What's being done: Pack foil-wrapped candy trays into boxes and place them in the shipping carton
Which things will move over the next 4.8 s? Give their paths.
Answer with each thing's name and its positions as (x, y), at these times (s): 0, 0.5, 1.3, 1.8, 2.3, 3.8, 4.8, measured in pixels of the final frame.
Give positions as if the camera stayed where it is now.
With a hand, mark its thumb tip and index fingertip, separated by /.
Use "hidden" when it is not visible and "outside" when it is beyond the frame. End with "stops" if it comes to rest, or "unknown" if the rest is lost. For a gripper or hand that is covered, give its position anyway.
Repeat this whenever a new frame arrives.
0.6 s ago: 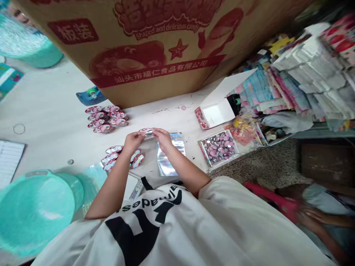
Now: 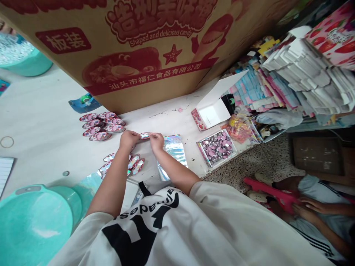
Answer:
holographic foil sheet: (173, 157) (173, 157) (173, 157) (173, 157) (173, 157) (214, 218) (213, 256)
left hand: (140, 137)/(139, 138) (140, 137)/(136, 137) (139, 140)/(138, 135) (138, 140)/(139, 136) (138, 140)/(139, 138) (201, 222)/(189, 194) unknown
right hand: (149, 134)/(148, 134) (150, 134)/(151, 133) (140, 137)/(141, 135) (141, 138)/(141, 136) (149, 139)/(144, 134) (238, 189)/(233, 190) (229, 199)/(224, 207)

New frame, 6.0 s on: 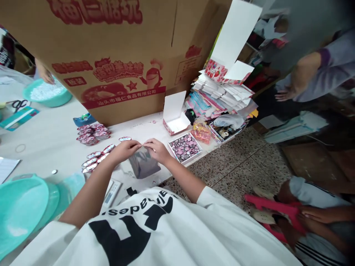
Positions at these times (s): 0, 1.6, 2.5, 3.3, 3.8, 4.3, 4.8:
pink foil-wrapped candy tray bundle: (125, 140) (125, 140) (125, 140) (125, 140) (125, 140) (116, 136) (116, 138)
pink foil-wrapped candy tray bundle: hidden hidden (108, 130) (114, 132) (116, 135) stops
right hand: (146, 146)/(140, 147) (159, 166)/(161, 167) (129, 143)/(133, 146) (125, 140)/(129, 142) (117, 131)/(120, 133) (119, 133)/(119, 134) (120, 136)/(120, 138)

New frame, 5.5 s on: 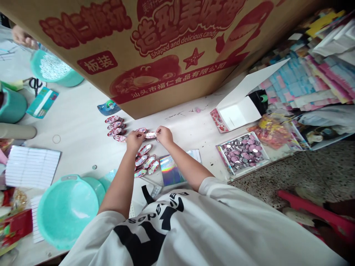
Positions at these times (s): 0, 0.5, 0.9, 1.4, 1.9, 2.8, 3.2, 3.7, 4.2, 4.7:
holographic foil sheet: (176, 168) (176, 168) (176, 168) (176, 168) (176, 168) (176, 168) (176, 168) (184, 170) (184, 169) (192, 178)
pink foil-wrapped candy tray bundle: (150, 135) (151, 135) (151, 135) (150, 135) (151, 136) (155, 136) (164, 139) stops
left hand: (144, 135)/(144, 135) (145, 135)/(144, 134) (145, 135)/(145, 136) (144, 135)/(143, 139) (144, 135)/(140, 136) (154, 142)/(155, 137) (172, 156)/(174, 152) (188, 160)/(189, 152) (192, 157)/(191, 152) (195, 160)/(192, 156)
right hand: (158, 134)/(156, 134) (158, 134)/(156, 133) (157, 134)/(156, 133) (157, 134)/(156, 133) (158, 135)/(156, 133) (157, 134)/(155, 133) (186, 144)/(182, 141) (192, 157)/(190, 149) (195, 156)/(192, 153) (200, 157)/(201, 155)

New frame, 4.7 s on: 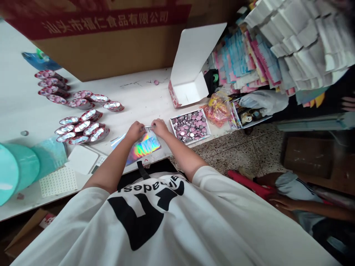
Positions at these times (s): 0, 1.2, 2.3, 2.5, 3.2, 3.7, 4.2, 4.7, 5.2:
holographic foil sheet: (139, 147) (126, 233) (134, 248) (138, 245) (137, 235) (129, 192) (96, 194) (106, 163) (149, 126)
left hand: (145, 131)/(145, 127) (119, 221)/(130, 205) (135, 252)/outside (137, 241)/(146, 256) (134, 239)/outside (134, 239)/(136, 264) (111, 204)/(107, 217) (106, 193)/(103, 206) (52, 145)/(50, 145)
right hand: (151, 128)/(152, 126) (139, 234)/(125, 231) outside outside outside (160, 200)/(152, 186) (101, 237)/(87, 218) (116, 169)/(118, 150) (163, 123)/(164, 121)

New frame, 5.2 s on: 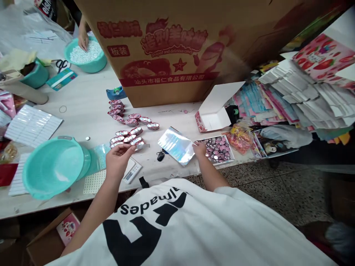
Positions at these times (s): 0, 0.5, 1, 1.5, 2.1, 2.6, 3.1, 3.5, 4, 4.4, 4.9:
holographic foil sheet: (177, 145) (175, 139) (175, 139) (175, 139) (175, 139) (175, 141) (174, 140) (174, 137) (161, 135) (175, 145) (166, 153)
left hand: (135, 146)/(130, 147) (118, 131)/(118, 132) (125, 119)/(125, 121) (128, 120)/(127, 122) (129, 121)/(127, 120) (115, 140)/(116, 139) (132, 173)/(135, 172) (134, 176)/(136, 173) (174, 156)/(174, 149) (177, 182)/(176, 162) (153, 176)/(154, 164)
right hand: (192, 143)/(192, 142) (128, 130)/(130, 128) (133, 119)/(134, 117) (136, 120)/(135, 119) (136, 119)/(134, 118) (182, 136)/(182, 130) (183, 136)/(184, 132) (185, 134)/(184, 134) (178, 154)/(172, 147) (180, 170)/(175, 161) (165, 170)/(151, 163)

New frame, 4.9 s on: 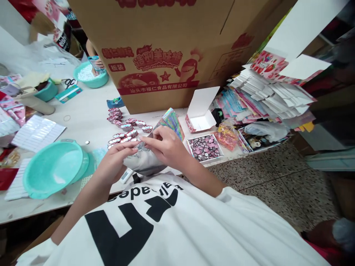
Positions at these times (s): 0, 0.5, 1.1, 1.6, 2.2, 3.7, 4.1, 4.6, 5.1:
holographic foil sheet: (155, 144) (148, 143) (174, 146) (174, 146) (174, 146) (171, 147) (173, 149) stops
pink foil-wrapped candy tray bundle: (140, 123) (140, 123) (140, 123) (136, 123) (132, 122) (143, 124) stops
left hand: (138, 149)/(141, 144) (134, 140)/(139, 135) (146, 129)/(151, 130) (126, 119)/(127, 122) (129, 120)/(130, 123) (141, 137)/(144, 137) (158, 146)/(158, 144) stops
right hand: (149, 145)/(137, 137) (149, 148)/(146, 149) (157, 131)/(160, 133) (130, 116)/(132, 119) (135, 119)/(136, 121) (166, 138)/(163, 136) (160, 145)/(157, 142) stops

